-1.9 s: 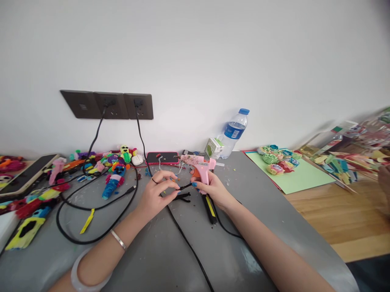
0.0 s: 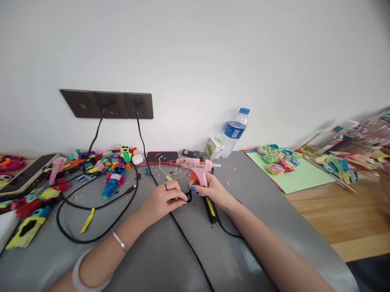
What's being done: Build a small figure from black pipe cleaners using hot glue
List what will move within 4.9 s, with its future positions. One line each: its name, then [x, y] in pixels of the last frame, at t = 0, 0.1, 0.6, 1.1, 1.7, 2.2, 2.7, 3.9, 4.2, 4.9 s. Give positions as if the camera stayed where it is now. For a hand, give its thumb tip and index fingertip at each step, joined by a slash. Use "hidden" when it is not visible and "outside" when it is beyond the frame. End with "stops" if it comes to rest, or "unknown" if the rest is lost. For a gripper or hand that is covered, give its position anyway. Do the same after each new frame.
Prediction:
pink hot glue gun: [199, 168] [198, 168] [198, 168] [210, 160] [205, 164] [202, 166] [199, 169] [236, 151] [254, 166] [253, 189]
short black pipe cleaner: [190, 197] [190, 197] [190, 197] [191, 183] [188, 188] [189, 194] [190, 196] [186, 188] [185, 186] [183, 183]
left hand: [185, 198]/[187, 201] [186, 199]/[188, 202] [186, 199]/[188, 202] [177, 187]/[179, 186] [182, 189]/[181, 189] [187, 193]/[183, 195] [188, 195]/[185, 199] [185, 189]/[180, 191] [182, 187]/[179, 186] [180, 185]/[179, 185]
right hand: [190, 187]/[188, 177] [189, 188]/[188, 178] [189, 188]/[188, 178] [198, 174]/[198, 166] [193, 180]/[193, 171] [191, 184]/[191, 175] [189, 188]/[187, 178] [231, 152]/[223, 155] [246, 165]/[246, 180] [254, 184]/[261, 198]

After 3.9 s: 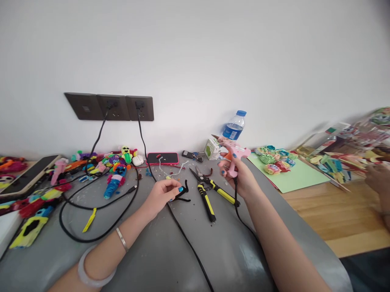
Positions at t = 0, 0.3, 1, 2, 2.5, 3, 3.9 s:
pink hot glue gun: [233, 152] [251, 166] [251, 188] [251, 184] stops
short black pipe cleaner: [186, 187] [185, 186] [183, 183] [173, 174] [170, 174] [168, 168] [165, 170]
left hand: [186, 189]/[181, 191] [183, 187]/[179, 186] [181, 185]/[179, 185] [172, 176]/[170, 180] [169, 170]/[168, 177] [167, 174]/[163, 170] [165, 173]/[163, 170]
right hand: [229, 153]/[222, 156] [243, 165]/[244, 180] [252, 184]/[258, 197] [174, 167]/[172, 168] [172, 169]/[173, 171] [172, 164]/[173, 167] [168, 170]/[172, 173]

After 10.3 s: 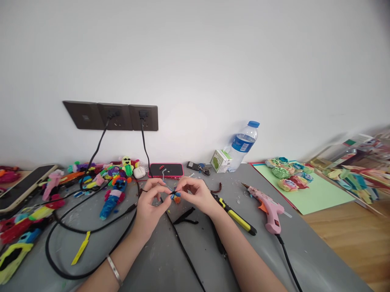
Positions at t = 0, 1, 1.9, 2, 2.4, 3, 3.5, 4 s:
right hand: [175, 192]/[177, 193] [176, 191]/[176, 193] [176, 190]/[179, 192] [175, 191]/[179, 193] [172, 197]/[177, 196] [171, 204]/[176, 199] [174, 193]/[178, 196] [176, 190]/[179, 192]

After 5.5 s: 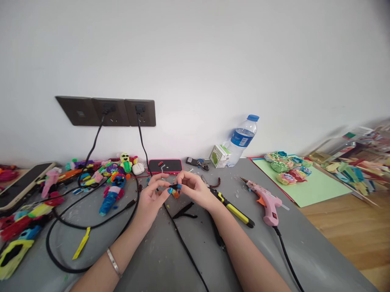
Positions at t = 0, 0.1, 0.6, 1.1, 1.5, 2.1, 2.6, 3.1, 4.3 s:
pink hot glue gun: [268, 200] [268, 200] [268, 200] [268, 200] [268, 200] [268, 200] [272, 178] [217, 178] [207, 186]
right hand: [175, 185]/[180, 186] [175, 185]/[180, 187] [176, 185]/[179, 187] [183, 174]/[182, 181] [199, 162]/[199, 169] [258, 200]/[272, 215] [266, 189]/[259, 191] [215, 189]/[210, 202] [208, 198]/[200, 207]

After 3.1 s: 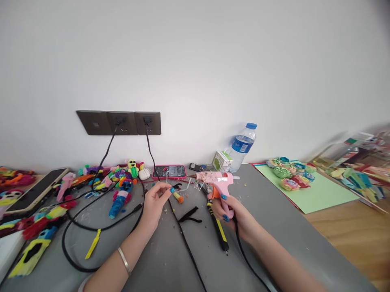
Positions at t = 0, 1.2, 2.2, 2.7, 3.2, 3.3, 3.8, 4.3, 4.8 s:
pink hot glue gun: [219, 182] [211, 190] [211, 190] [216, 188] [257, 171] [275, 167] [272, 206] [266, 209] [266, 209]
right hand: [218, 192]/[213, 205] [211, 201]/[204, 211] [211, 203]/[205, 212] [215, 199]/[208, 209] [254, 180]/[235, 182] [275, 175]/[253, 179] [269, 208]/[282, 231] [248, 185]/[256, 205] [192, 168]/[191, 172]

